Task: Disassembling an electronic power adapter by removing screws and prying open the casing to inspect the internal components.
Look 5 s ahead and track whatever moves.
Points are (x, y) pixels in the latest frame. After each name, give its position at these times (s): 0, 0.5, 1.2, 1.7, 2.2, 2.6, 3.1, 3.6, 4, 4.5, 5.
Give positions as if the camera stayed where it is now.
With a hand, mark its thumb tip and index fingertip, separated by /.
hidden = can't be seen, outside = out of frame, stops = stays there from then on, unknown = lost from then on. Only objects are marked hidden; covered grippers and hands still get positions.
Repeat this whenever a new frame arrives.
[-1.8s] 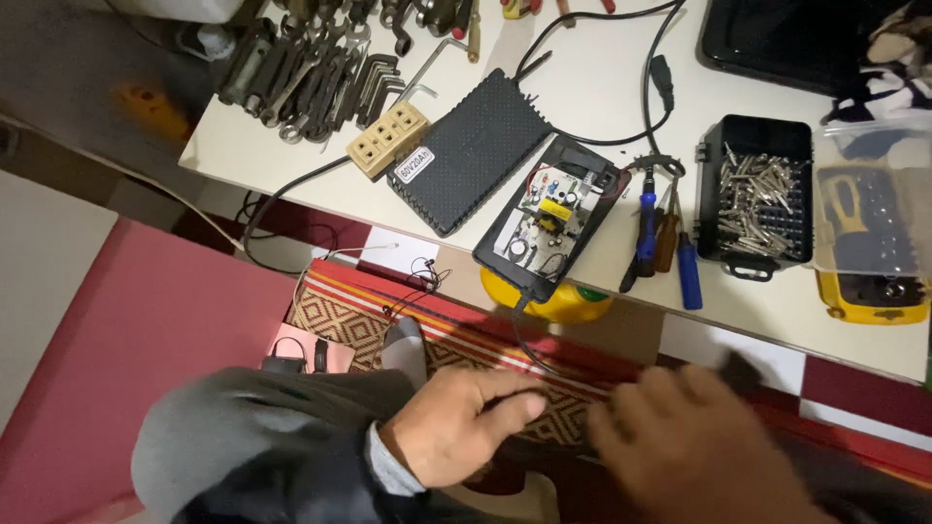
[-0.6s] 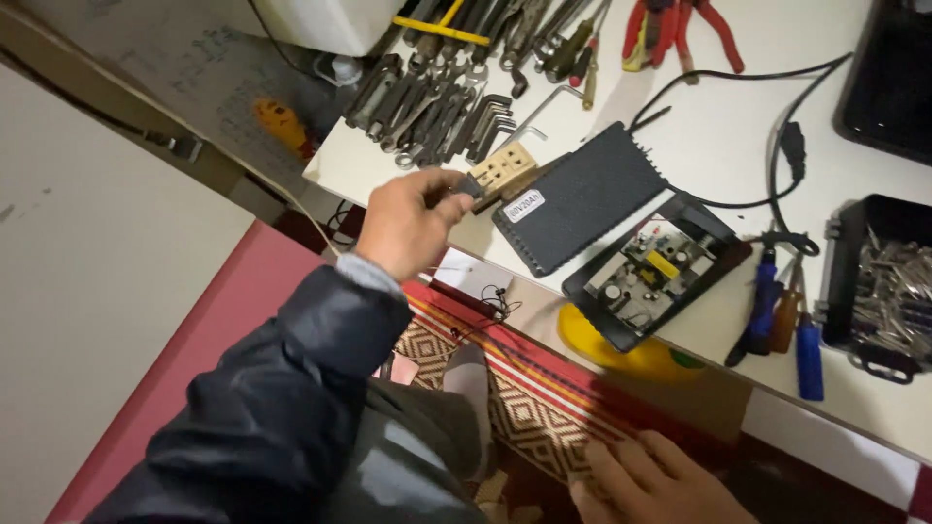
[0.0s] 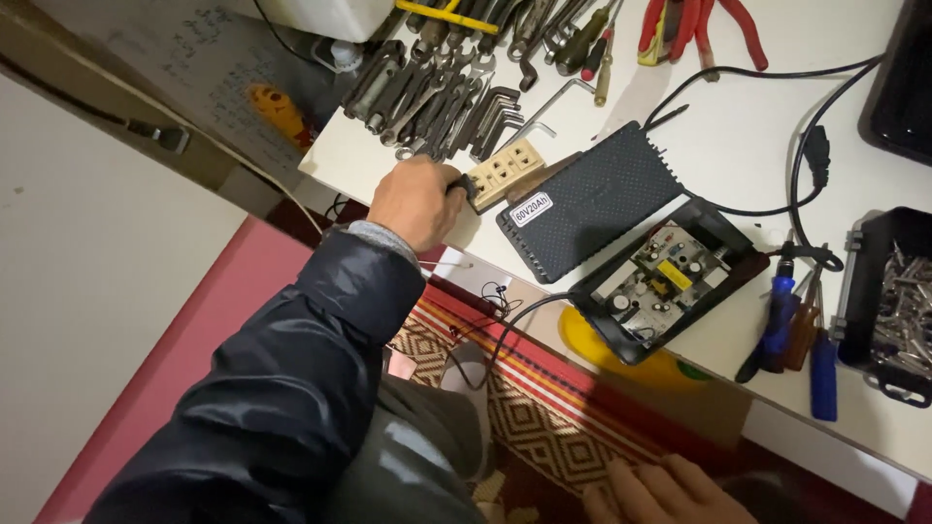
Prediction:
left hand: (456, 193)/(453, 189) (458, 177)/(446, 178) (453, 186)/(442, 181) (444, 187)/(439, 176) (445, 201)/(441, 188) (443, 194)/(431, 184) (454, 195)/(443, 188) (457, 195)/(441, 190) (457, 201)/(439, 192) (455, 197)/(446, 189) (458, 202)/(445, 198)
right hand: (620, 515)/(593, 488) (620, 518)/(589, 494) outside/(592, 501) outside/(597, 505) outside/(597, 509) outside/(595, 513) outside/(601, 515) outside/(591, 517) stops

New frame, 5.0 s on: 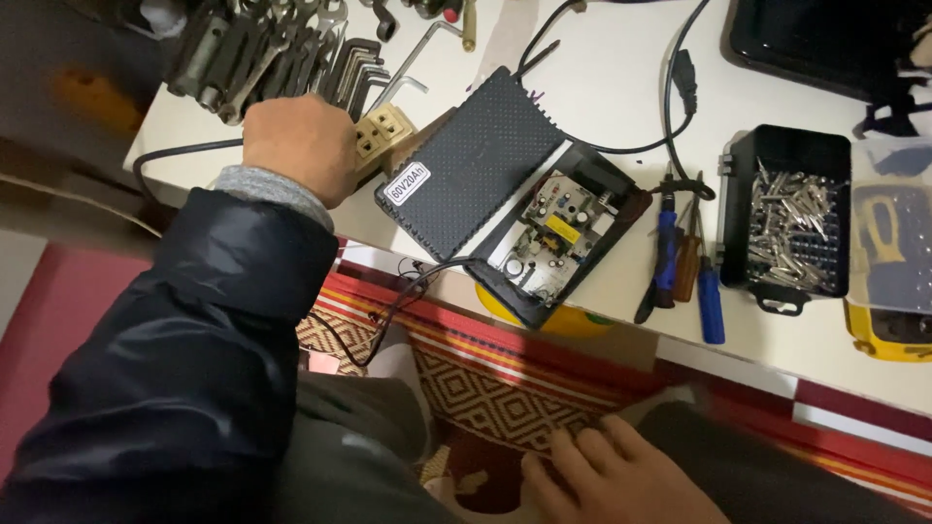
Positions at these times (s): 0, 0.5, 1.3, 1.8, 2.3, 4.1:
right hand: (563, 498)/(529, 459) (568, 483)/(522, 457) (565, 480)/(521, 455) (566, 481)/(522, 453) (566, 487)/(520, 454) (420, 317)/(405, 293)

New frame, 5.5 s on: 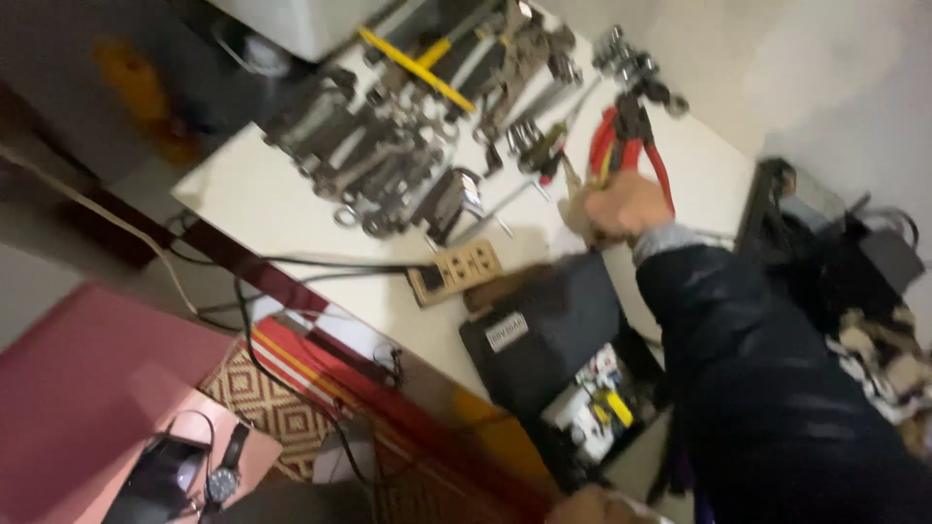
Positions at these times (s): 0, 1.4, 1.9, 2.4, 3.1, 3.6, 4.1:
clear yellowish tester screwdriver: (572, 180) (776, 422) (760, 414) (734, 404) (758, 508) (722, 510) (711, 507)
left hand: outside (502, 366)/(489, 320) (490, 359)/(454, 330) (495, 362)/(450, 345) (510, 477)/(499, 467) (533, 498)/(522, 479) (514, 473)/(512, 462)
right hand: (587, 205)/(611, 205) (805, 418)/(845, 427) (795, 402)/(823, 416) (761, 395)/(785, 409) outside outside outside

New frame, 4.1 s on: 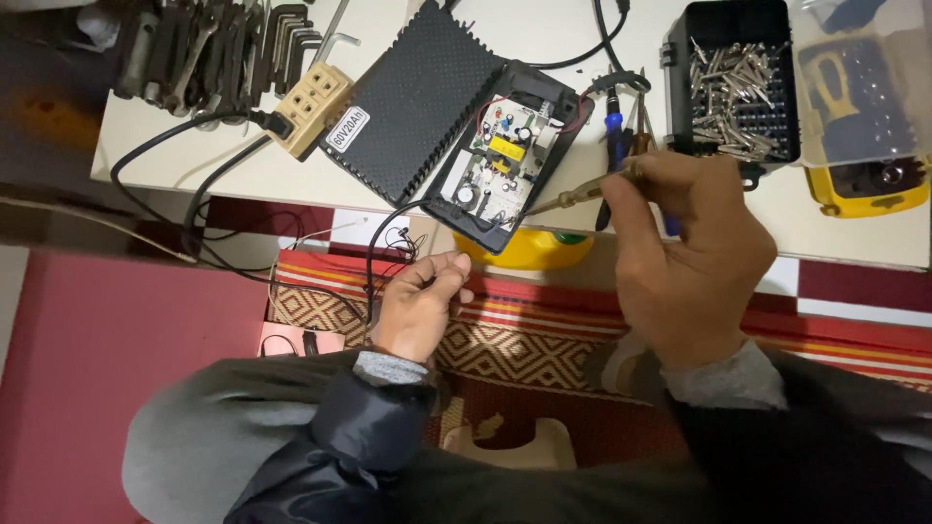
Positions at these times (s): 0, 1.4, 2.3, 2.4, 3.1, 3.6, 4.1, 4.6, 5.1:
clear yellowish tester screwdriver: (585, 192) (549, 201) (544, 201) (543, 201) (553, 194) (568, 190) (562, 193) stops
right hand: (613, 185)/(641, 167) (566, 198)/(583, 174) (561, 196)/(585, 169) (559, 199)/(579, 173) (569, 194)/(602, 165) (589, 183)/(623, 153) (577, 191)/(610, 160) (574, 193)/(607, 165) (577, 196)/(607, 170)

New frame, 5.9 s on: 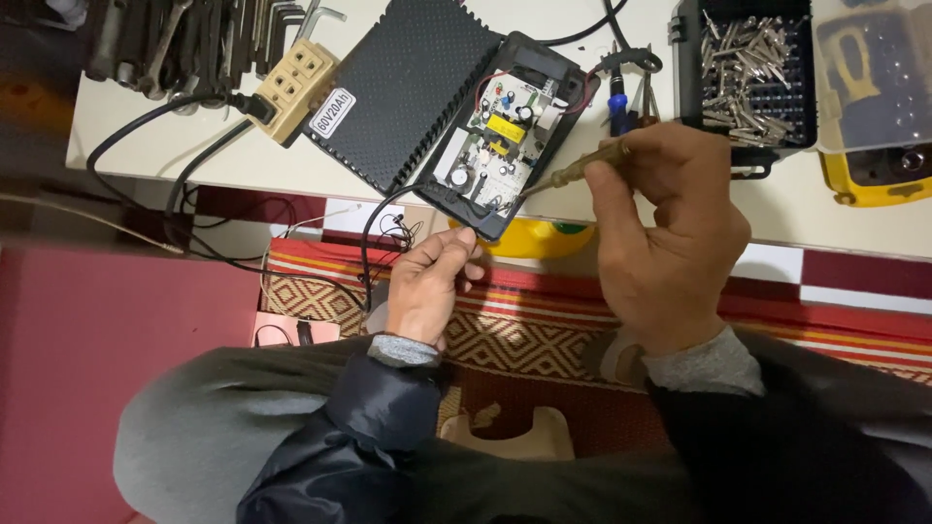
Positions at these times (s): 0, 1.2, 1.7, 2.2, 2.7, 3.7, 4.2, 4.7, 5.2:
clear yellowish tester screwdriver: (577, 169) (591, 158) (591, 159) (584, 161) (582, 160) (533, 186) (534, 188) (529, 188) (525, 191)
right hand: (596, 168)/(633, 137) (622, 166)/(670, 129) (615, 169)/(663, 132) (623, 169)/(664, 140) (625, 164)/(666, 137) (569, 194)/(596, 166) (569, 190)/(598, 170) (567, 192)/(595, 167) (562, 196)/(588, 170)

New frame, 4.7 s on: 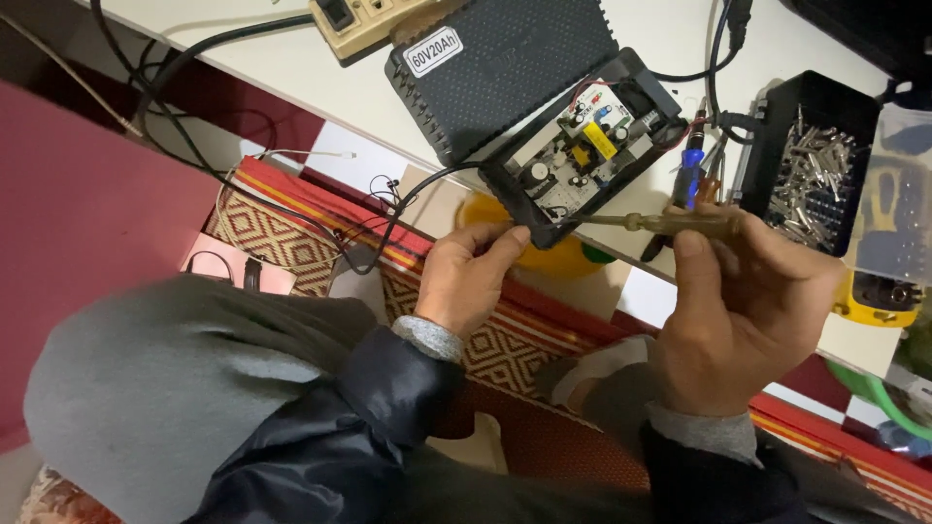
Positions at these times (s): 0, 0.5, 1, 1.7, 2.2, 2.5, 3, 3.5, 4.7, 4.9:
clear yellowish tester screwdriver: (655, 223) (651, 224) (648, 230) (667, 224) (678, 219) (697, 214) (704, 199) (709, 204) (703, 207) (701, 207)
left hand: (516, 238)/(514, 241) (515, 237)/(513, 240) (513, 238)/(512, 242) (513, 238)/(513, 242) (504, 238)/(514, 241) (500, 240)/(508, 242) (491, 240)/(499, 234) stops
right hand: (691, 240)/(755, 231) (686, 242)/(747, 230) (675, 252)/(741, 239) (694, 246)/(767, 237) (694, 240)/(764, 227) (705, 228)/(780, 212) (683, 214)/(778, 194) (694, 207)/(791, 197) stops

